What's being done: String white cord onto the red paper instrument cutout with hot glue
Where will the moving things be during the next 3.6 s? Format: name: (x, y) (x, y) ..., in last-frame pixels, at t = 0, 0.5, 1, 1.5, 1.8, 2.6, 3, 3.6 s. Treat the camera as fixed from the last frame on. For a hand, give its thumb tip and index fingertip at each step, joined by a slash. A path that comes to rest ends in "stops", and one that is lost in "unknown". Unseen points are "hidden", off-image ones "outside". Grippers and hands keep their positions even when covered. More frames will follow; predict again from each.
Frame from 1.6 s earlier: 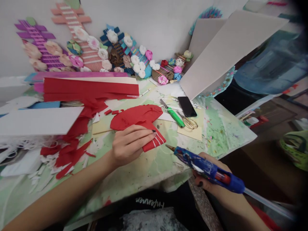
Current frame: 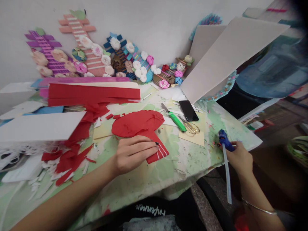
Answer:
blue hot glue gun: (225, 141) (224, 141) (222, 133) (237, 138) stops
red paper instrument cutout: (140, 126) (139, 125) (119, 102) (134, 138) (131, 138) (133, 136) (135, 136) (136, 137)
white cord: (160, 151) (158, 148) (133, 98) (140, 130) (140, 127) (151, 118) (157, 117) (173, 103)
left hand: (151, 150)/(158, 151) (151, 148)/(157, 147) (126, 83)/(122, 73) (133, 75)/(128, 69) (131, 76)/(125, 68) (129, 74)/(126, 70) (126, 68)/(126, 68) (128, 68)/(129, 69)
right hand: (221, 147)/(228, 146) (221, 146)/(228, 146) (223, 136)/(229, 135) (158, 151)/(160, 147) (140, 142)/(141, 142) (158, 137)/(156, 139) (170, 135)/(162, 144) (202, 125)/(192, 146)

